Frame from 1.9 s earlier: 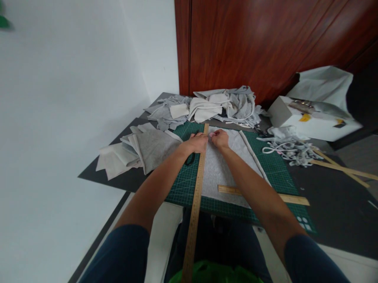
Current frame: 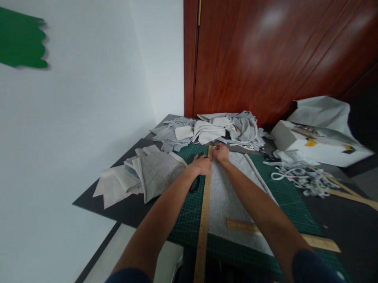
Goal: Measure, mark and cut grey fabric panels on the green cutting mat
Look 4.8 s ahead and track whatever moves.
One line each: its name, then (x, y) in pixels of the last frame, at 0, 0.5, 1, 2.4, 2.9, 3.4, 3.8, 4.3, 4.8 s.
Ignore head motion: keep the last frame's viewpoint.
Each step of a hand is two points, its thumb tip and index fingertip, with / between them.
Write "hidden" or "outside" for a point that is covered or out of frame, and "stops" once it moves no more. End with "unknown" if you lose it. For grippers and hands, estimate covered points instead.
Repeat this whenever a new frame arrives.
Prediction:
long wooden ruler: (204, 215) (204, 216) (204, 216) (203, 219) (203, 223) (203, 227) (203, 232) (203, 235) (203, 236)
pink tailor's chalk: (214, 148) (214, 149) (214, 150) (214, 158) (214, 164) (214, 167) (214, 168) (213, 172) (213, 187)
left hand: (208, 172)/(214, 166) (208, 174)/(215, 164) (207, 174)/(215, 165) (208, 175)/(212, 161) (208, 179)/(212, 162) (210, 179)/(213, 170) (211, 178)/(213, 174) (208, 193)/(214, 178) unknown
right hand: (215, 147)/(214, 147) (215, 149)/(214, 148) (215, 150)/(214, 150) (215, 158)/(214, 158) (215, 165)/(214, 164) (216, 167)/(215, 167) (216, 170)/(214, 168) (216, 171)/(215, 169) (215, 187)/(214, 185)

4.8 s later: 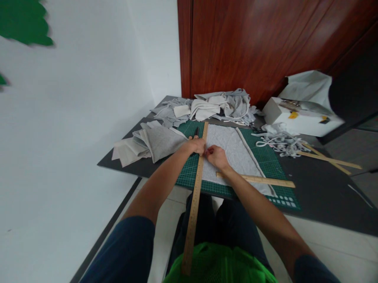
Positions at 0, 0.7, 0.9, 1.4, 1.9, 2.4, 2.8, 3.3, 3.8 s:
pink tailor's chalk: (206, 153) (209, 150) (208, 151) (207, 156) (206, 168) (206, 174) (206, 175) (206, 180) (231, 156)
right hand: (207, 152)/(206, 152) (210, 149)/(209, 149) (209, 150)/(208, 150) (207, 156)/(207, 156) (206, 168)/(206, 169) (207, 174)/(206, 174) (207, 175)/(207, 176) (207, 178)/(207, 180) (230, 156)/(232, 157)

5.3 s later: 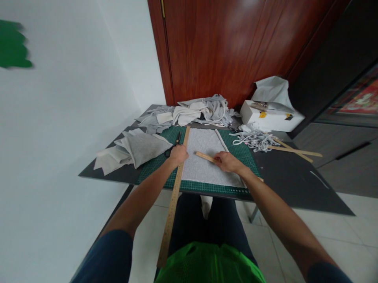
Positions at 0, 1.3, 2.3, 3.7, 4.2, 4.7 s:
long wooden ruler: (176, 189) (177, 190) (174, 188) (204, 182) (218, 185) (219, 187)
short wooden ruler: (227, 166) (190, 157) (189, 157) hidden (192, 149) (192, 149)
left hand: (184, 152)/(184, 152) (186, 154)/(185, 152) (187, 153)/(184, 149) (208, 144)/(203, 145) (221, 147)/(215, 145) (220, 148)/(215, 145)
right hand: (215, 163)/(214, 161) (188, 146)/(192, 143) (190, 157)/(190, 155) (210, 151)/(207, 144) (221, 149)/(217, 144) (220, 150)/(217, 144)

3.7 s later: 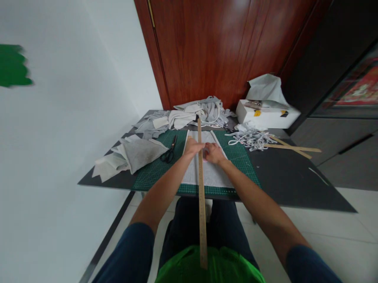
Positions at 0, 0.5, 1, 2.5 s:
long wooden ruler: (201, 185) (215, 187) (216, 189) (218, 191)
left hand: (203, 147)/(198, 148) (216, 148)/(211, 147) (216, 150)/(211, 147) unknown
right hand: (206, 153)/(202, 147) (217, 151)/(213, 145) (216, 152)/(213, 145) (213, 154)/(210, 148)

